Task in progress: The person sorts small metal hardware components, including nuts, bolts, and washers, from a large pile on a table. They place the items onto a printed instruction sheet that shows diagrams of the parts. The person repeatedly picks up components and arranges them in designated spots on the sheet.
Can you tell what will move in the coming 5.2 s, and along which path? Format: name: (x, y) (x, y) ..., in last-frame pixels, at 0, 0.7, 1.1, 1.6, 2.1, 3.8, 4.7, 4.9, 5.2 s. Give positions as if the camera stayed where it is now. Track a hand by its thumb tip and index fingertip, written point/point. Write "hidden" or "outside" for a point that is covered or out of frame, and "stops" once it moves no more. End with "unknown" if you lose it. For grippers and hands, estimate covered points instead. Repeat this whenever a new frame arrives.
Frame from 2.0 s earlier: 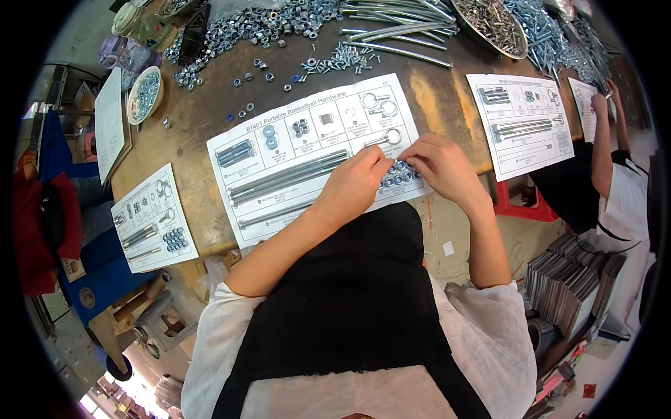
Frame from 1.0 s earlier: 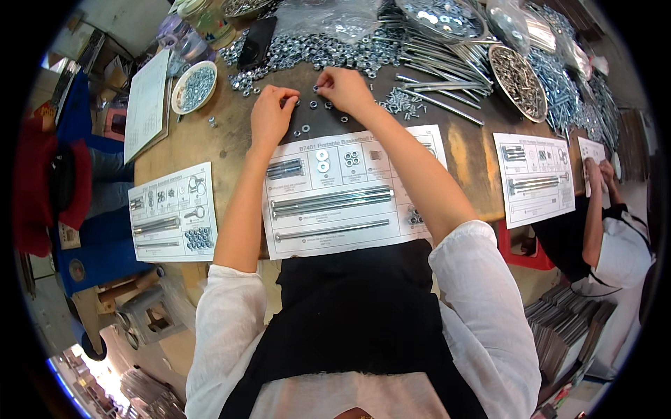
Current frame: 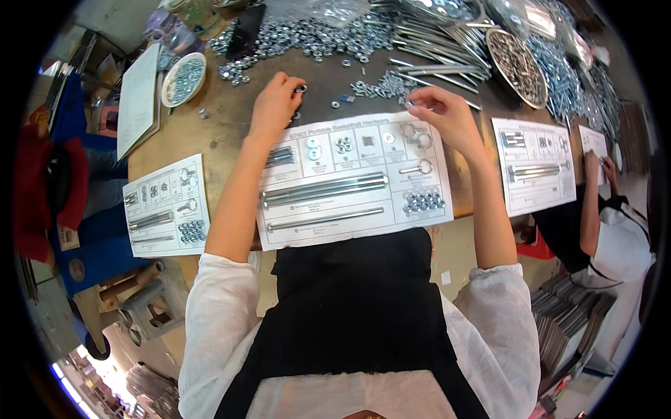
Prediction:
small bunch of silver lock nuts: (300, 90) (414, 184) (410, 189) stops
small bunch of silver lock nuts: (409, 104) (430, 182) (430, 187) stops
pinch of small screws: hidden hidden hidden hidden (382, 94) (357, 93) (365, 141) stops
left hand: (300, 94)/(302, 85) (411, 188)/(414, 181) (404, 188)/(416, 176) (405, 186)/(415, 168) (342, 97)/(337, 94) (349, 123)/(343, 121) (345, 129)/(339, 127) (344, 134)/(339, 131) (328, 140)/(324, 137)
right hand: (408, 111)/(406, 100) (435, 185)/(432, 176) (439, 184)/(434, 181) (439, 180)/(434, 177) (394, 102)/(399, 97) (363, 101)/(370, 97) (380, 145)/(382, 145) (374, 146)/(375, 142) (374, 147)/(375, 139)

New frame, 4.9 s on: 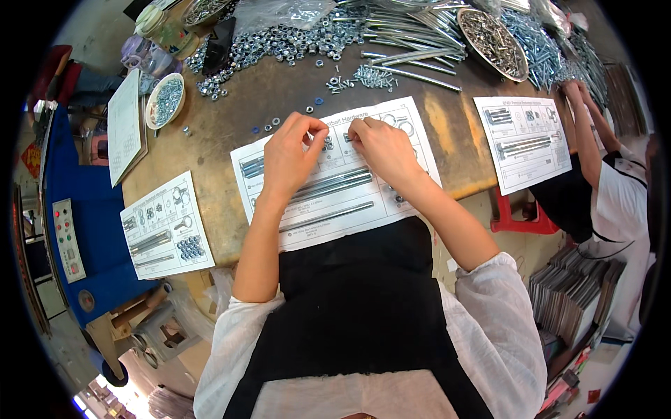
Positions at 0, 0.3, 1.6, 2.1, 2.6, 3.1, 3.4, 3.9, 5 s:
printed hardware sheet with parts: (338, 173) (338, 173) (330, 173) (216, 205) (166, 237) (168, 235) (161, 230) stops
printed hardware sheet with parts: (525, 141) (525, 141) (525, 141) (525, 141) (525, 141) (525, 141) (525, 141) (519, 142) (450, 161)
pinch of small screws: (349, 137) (351, 138) (155, 212) (155, 212) (155, 212) (155, 212) hidden hidden hidden
left hand: (325, 133)/(320, 131) (310, 141)/(306, 138) (264, 253)/(261, 240) (172, 271)/(168, 261) (133, 280)/(133, 272) (139, 276)/(139, 268) (139, 279)/(139, 271) (93, 256)/(90, 249) (391, 222)/(398, 230)
right hand: (358, 141)/(358, 137) (358, 142)/(358, 134) (436, 134)/(427, 128) (300, 146)/(295, 140) (201, 209)/(199, 204) (202, 209)/(199, 205) (243, 173)/(236, 173) (550, 175)/(551, 181) (470, 199)/(468, 193)

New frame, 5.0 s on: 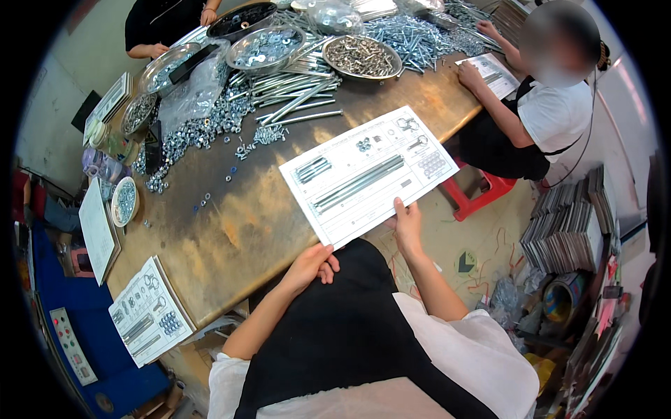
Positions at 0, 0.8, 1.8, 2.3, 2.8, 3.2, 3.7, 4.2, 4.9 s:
printed hardware sheet with parts: (367, 175) (267, 234) stops
long steel bolt: (305, 118) (305, 118) (273, 101) (258, 265) stops
handful of silver lock nuts: hidden hidden hidden hidden hidden hidden hidden (152, 185) (170, 178)
left hand: (328, 245)/(340, 251) (224, 310)/(239, 318) (198, 301)/(200, 296) (233, 297)/(237, 277) (240, 296)/(234, 280) (229, 303)/(222, 295) (237, 239)/(230, 221) (249, 215)/(244, 202) (182, 176)/(167, 173)
right hand: (396, 197)/(395, 193) (301, 280)/(297, 289) (284, 113)/(282, 107) (296, 240)/(286, 228) (301, 247)/(295, 240) (303, 247)/(298, 239) (266, 207)/(258, 191) (256, 209)/(250, 198) (284, 164)/(279, 157)

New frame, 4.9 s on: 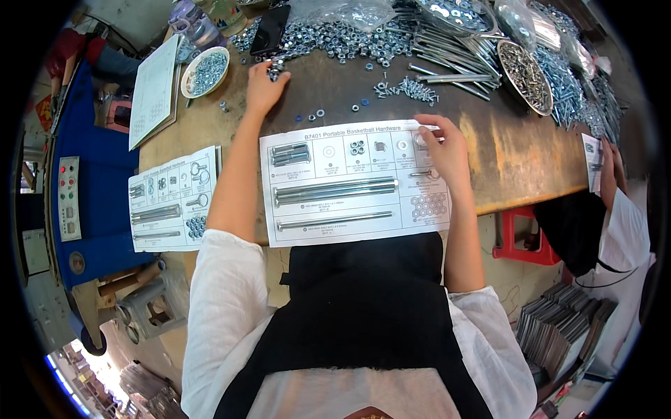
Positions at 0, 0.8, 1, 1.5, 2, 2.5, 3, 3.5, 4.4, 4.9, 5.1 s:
handful of silver lock nuts: (275, 70) (323, 97) (323, 97) (323, 97) (344, 85) (331, 87) (331, 87) (331, 87) (331, 87) hidden hidden
pinch of small screws: hidden (432, 100) (428, 100) (415, 135) (380, 146) stops
small bunch of silver lock nuts: hidden hidden hidden hidden hidden hidden hidden hidden (313, 116) (328, 101) (328, 110)
left hand: (288, 74)/(269, 63) (378, 105)/(375, 95) (385, 101)/(379, 93) (397, 100)/(387, 93) (332, 94)/(328, 93) (348, 120)/(343, 111) (343, 96)/(340, 87) (328, 115)/(328, 112) (314, 121)/(313, 114) (319, 110)/(327, 105) (330, 121)/(334, 107)
right hand: (421, 130)/(419, 119) (432, 108)/(437, 105) (429, 105)/(432, 102) (415, 140)/(418, 134) (380, 107)/(380, 102) (375, 105)/(372, 99) (358, 94)/(358, 83) (392, 102)/(389, 101) stops

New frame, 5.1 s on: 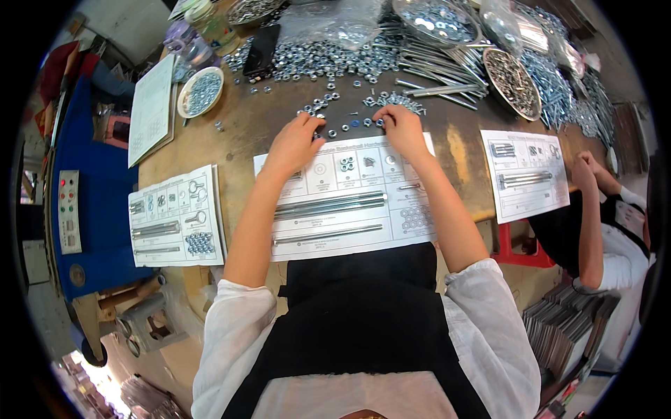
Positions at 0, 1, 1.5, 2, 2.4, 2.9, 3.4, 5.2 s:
small bunch of silver lock nuts: (319, 128) (416, 222) (416, 224) (407, 226) stops
small bunch of silver lock nuts: (380, 123) (432, 211) (430, 222) (424, 223) stops
small bunch of silver lock nuts: hidden hidden hidden hidden (333, 98) (331, 103) (353, 121) hidden
left hand: (321, 139)/(323, 125) (415, 229)/(421, 221) (412, 235)/(418, 219) (333, 120)/(332, 118) (316, 120)/(312, 119) (315, 126)/(304, 127) (325, 128)/(321, 119) (306, 126)/(293, 116)
right hand: (384, 119)/(376, 118) (434, 218)/(433, 206) (427, 228)/(427, 216) (409, 168)/(403, 162) (336, 102)/(332, 91) (331, 110)/(327, 98) (357, 130)/(356, 121) (324, 117)/(327, 107)

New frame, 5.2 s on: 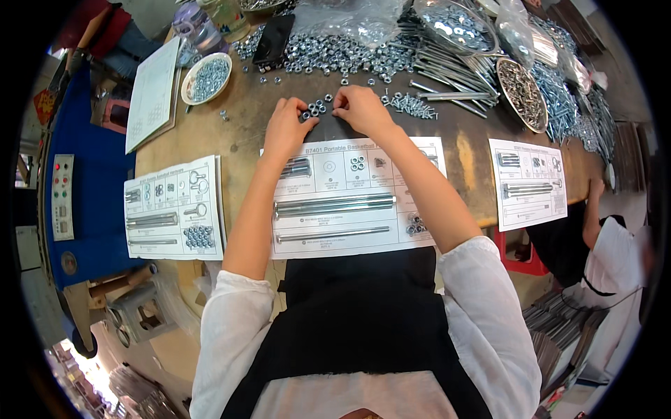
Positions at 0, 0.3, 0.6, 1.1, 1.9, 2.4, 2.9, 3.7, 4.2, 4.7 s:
small bunch of silver lock nuts: (307, 114) (306, 116) (315, 110) (280, 114) (318, 118) (334, 123) (415, 206) (416, 210) (418, 212) (412, 213)
small bunch of silver lock nuts: hidden (323, 112) (331, 108) (343, 103) (407, 133) (444, 186) (431, 203) (433, 211) stops
left hand: (313, 122)/(300, 111) (314, 118)/(305, 113) (319, 113)/(307, 110) (292, 119)/(287, 113) (323, 122)/(328, 113) (335, 129)/(339, 119) (410, 210)/(418, 202) (429, 232)/(430, 217) (423, 216)/(421, 209) (399, 216)/(405, 209)
right hand: (332, 113)/(336, 103) (321, 117)/(320, 105) (336, 101)/(326, 91) (345, 99)/(346, 98) (407, 141)/(408, 130) (446, 194)/(447, 184) (431, 210)/(432, 198) (440, 208)/(436, 204) stops

